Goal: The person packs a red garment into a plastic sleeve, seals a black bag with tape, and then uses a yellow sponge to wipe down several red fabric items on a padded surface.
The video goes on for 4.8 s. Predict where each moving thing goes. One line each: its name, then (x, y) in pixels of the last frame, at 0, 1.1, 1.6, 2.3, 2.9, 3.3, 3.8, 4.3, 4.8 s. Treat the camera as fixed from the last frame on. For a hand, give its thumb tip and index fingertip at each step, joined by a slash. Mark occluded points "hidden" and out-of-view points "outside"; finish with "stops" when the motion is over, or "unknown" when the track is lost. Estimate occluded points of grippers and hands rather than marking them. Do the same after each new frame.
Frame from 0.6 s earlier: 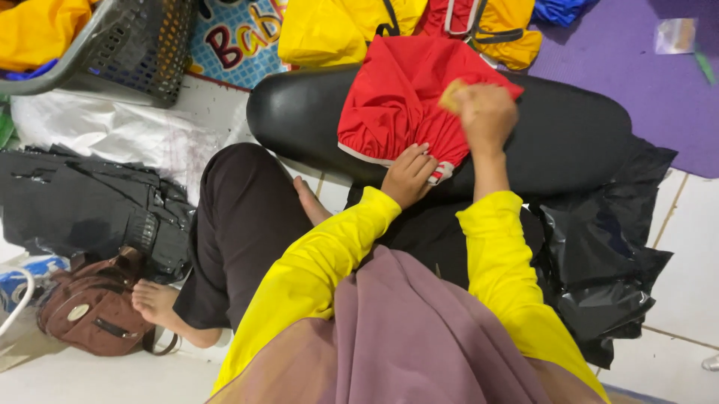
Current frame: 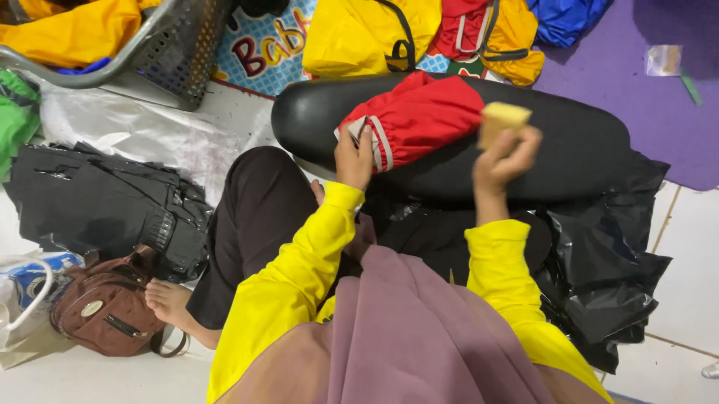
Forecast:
red fabric cover with gray trim: (418, 119) (416, 116) (426, 110) (428, 114) (427, 132) (450, 143) (445, 145) (440, 150) (442, 151)
yellow sponge: (502, 123) (406, 99) (411, 127) (460, 131) (467, 180) (487, 174) (490, 161) (451, 141) (454, 133)
left hand: (367, 129)/(360, 122) (398, 152)/(384, 115) (398, 151)/(386, 111) (392, 133)/(394, 111) (401, 147)/(388, 94) (410, 155)/(401, 161) (441, 162)/(444, 131) (439, 171)/(435, 129) (440, 172)/(436, 131)
right hand: (507, 128)/(508, 130) (417, 101)/(422, 99) (417, 126)/(432, 123) (439, 129)/(462, 130) (441, 174)/(450, 160) (468, 168)/(471, 164) (477, 157)/(483, 157) (451, 147)/(461, 143) (453, 137)/(465, 130)

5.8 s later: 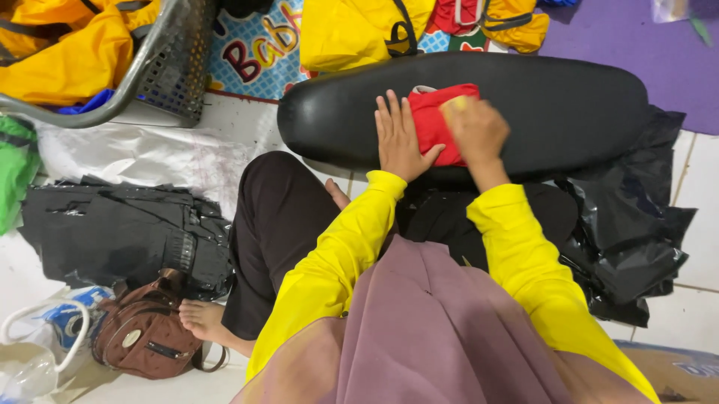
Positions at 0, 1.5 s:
red fabric cover with gray trim: (442, 126) (434, 144)
yellow sponge: (455, 109) (448, 131)
left hand: (440, 147)/(405, 100) (449, 180)/(454, 163)
right hand: (450, 109)/(467, 108) (448, 134)/(464, 131)

